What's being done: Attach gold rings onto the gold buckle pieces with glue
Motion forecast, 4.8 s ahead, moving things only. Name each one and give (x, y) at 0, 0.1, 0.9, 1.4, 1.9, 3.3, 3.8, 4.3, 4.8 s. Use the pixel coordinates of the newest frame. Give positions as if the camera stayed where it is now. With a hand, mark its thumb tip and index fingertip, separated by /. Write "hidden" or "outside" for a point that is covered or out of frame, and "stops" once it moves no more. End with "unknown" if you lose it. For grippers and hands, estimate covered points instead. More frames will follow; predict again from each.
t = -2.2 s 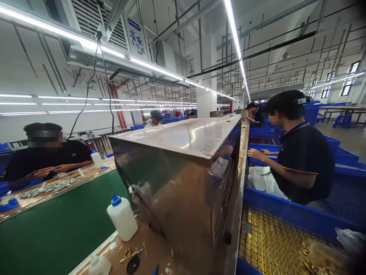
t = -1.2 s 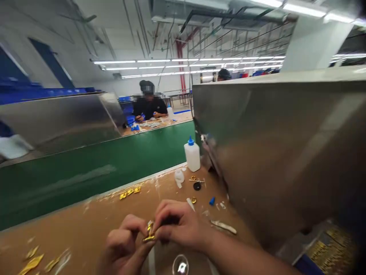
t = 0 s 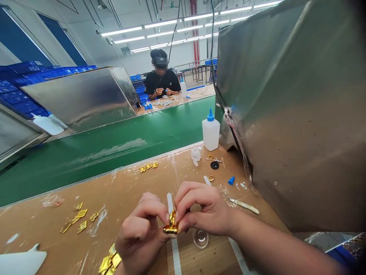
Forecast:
gold buckle with attached ring: (171, 225) (171, 225) (171, 226) (171, 227) (170, 227) (168, 220) (172, 206) (165, 214) (169, 213)
thin glue applicator stick: hidden hidden hidden hidden hidden hidden hidden (178, 205) (187, 186)
left hand: (175, 233)/(148, 243) (174, 233)/(147, 245) (175, 231)/(145, 246) (173, 230)/(146, 245) (174, 227)/(143, 248) (169, 224)/(141, 246) (167, 210)/(150, 230) (166, 212)/(140, 230) (164, 208)/(140, 228)
right hand: (176, 237)/(177, 226) (177, 235)/(177, 226) (174, 235)/(176, 229) (174, 233)/(175, 228) (173, 235)/(175, 229) (178, 233)/(171, 209) (173, 222)/(171, 205) (175, 220)/(168, 209) (178, 213)/(170, 206)

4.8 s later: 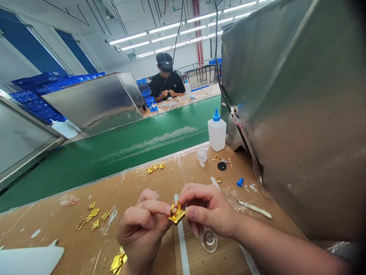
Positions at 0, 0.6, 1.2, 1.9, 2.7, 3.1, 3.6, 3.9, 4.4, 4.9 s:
gold buckle with attached ring: (177, 215) (143, 176) (146, 171) stops
gold square buckle piece: hidden hidden hidden (126, 256) (170, 177) (169, 178) (172, 181) (176, 184) (184, 189) (185, 190)
thin glue applicator stick: (195, 188) (203, 170) (202, 166) (197, 177) (193, 186) (193, 187) (193, 186) (195, 181) (192, 184) (191, 186)
left hand: (172, 209)/(149, 229) (139, 177)/(138, 182) (141, 182)/(138, 182) (127, 250)/(121, 252) (174, 176)/(174, 170) (175, 180)/(170, 171) (178, 184)/(172, 174) (182, 187)/(177, 176) (191, 194)/(185, 183) (192, 195)/(186, 184)
right hand: (186, 215)/(178, 208) (209, 168)/(200, 172) (209, 163)/(201, 168) (194, 175)/(207, 184) (197, 184)/(206, 191) (196, 186)/(204, 191) (196, 186)/(205, 190) (200, 178)/(210, 182) (197, 181)/(209, 188) (197, 183)/(208, 189)

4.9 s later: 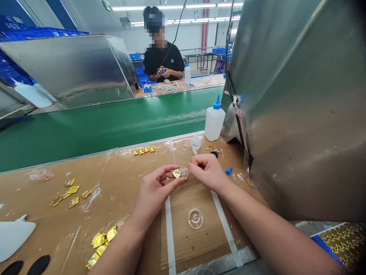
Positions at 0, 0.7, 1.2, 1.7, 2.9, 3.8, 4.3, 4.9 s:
gold square buckle piece: (177, 173) (166, 167) (168, 167) (176, 172) (168, 168) (171, 174) stops
left hand: (184, 178)/(178, 168) (169, 171)/(168, 162) (173, 171)/(170, 162) (179, 177)/(178, 167) (171, 173)/(171, 164) (178, 176)/(169, 173) stops

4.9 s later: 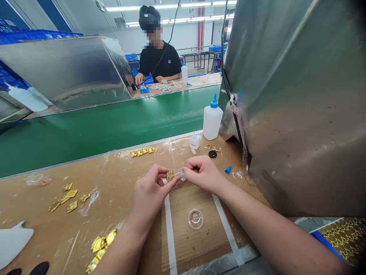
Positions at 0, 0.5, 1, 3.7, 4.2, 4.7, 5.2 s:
gold square buckle piece: (170, 176) (171, 176) (172, 176) hidden hidden (169, 164) (170, 165)
gold ring: hidden hidden hidden hidden hidden outside (200, 161)
right hand: (184, 171)/(197, 175) (185, 171)/(197, 176) (183, 171)/(195, 177) (300, 130)/(295, 129) (289, 159)/(289, 152) outside (204, 156)/(202, 169)

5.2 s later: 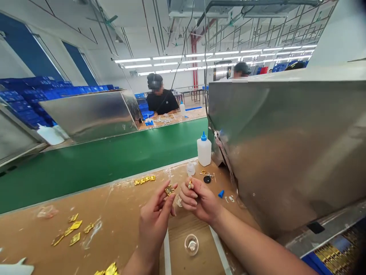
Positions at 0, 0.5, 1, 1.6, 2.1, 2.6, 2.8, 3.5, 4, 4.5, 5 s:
gold square buckle piece: (169, 190) (179, 196) (177, 198) (175, 197) (172, 197) (170, 193) (177, 197) (174, 193) (174, 192) (177, 196) (177, 197)
gold ring: (190, 185) (195, 187) (194, 190) (191, 191) (187, 191) (190, 192) (190, 190) (183, 192) (182, 191) (180, 194) (180, 195)
left hand: (172, 196)/(168, 181) (180, 203)/(180, 187) (182, 203)/(179, 190) (178, 202)/(175, 186) (176, 202)/(173, 188) (174, 198)/(172, 184) (179, 204)/(178, 188) (177, 196)/(175, 181) (174, 194)/(178, 184) (177, 194)/(183, 196) (178, 195)/(182, 196)
right hand: (192, 181)/(193, 191) (194, 182)/(195, 192) (192, 184)/(195, 194) (190, 186)/(192, 196) (188, 188)/(190, 197) (190, 188)/(193, 199) (190, 186)/(191, 196) (184, 188)/(185, 198) (183, 190)/(182, 197) (181, 194)/(181, 200) (180, 196)/(180, 202)

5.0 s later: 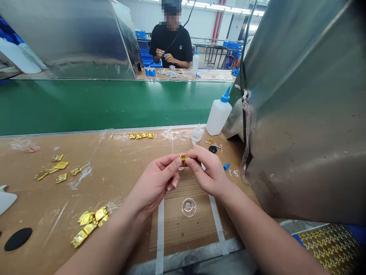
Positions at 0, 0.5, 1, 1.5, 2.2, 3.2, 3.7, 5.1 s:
gold ring: (186, 159) (189, 159) (192, 155) (195, 158) (192, 159) (190, 157) (190, 156) (184, 160)
left hand: (185, 159)/(188, 161) (183, 157)/(190, 158) (181, 169)/(183, 153) (179, 171)/(183, 155) (179, 170)/(185, 155) (175, 168)/(185, 155) (177, 168)/(182, 149) (177, 169)/(181, 153)
right hand: (187, 161)/(185, 167) (193, 160)/(188, 166) (197, 152)/(192, 160) (197, 154)/(197, 164) (194, 155)/(192, 166) (194, 156)/(190, 166) (195, 153)/(187, 163) (186, 159)/(183, 173)

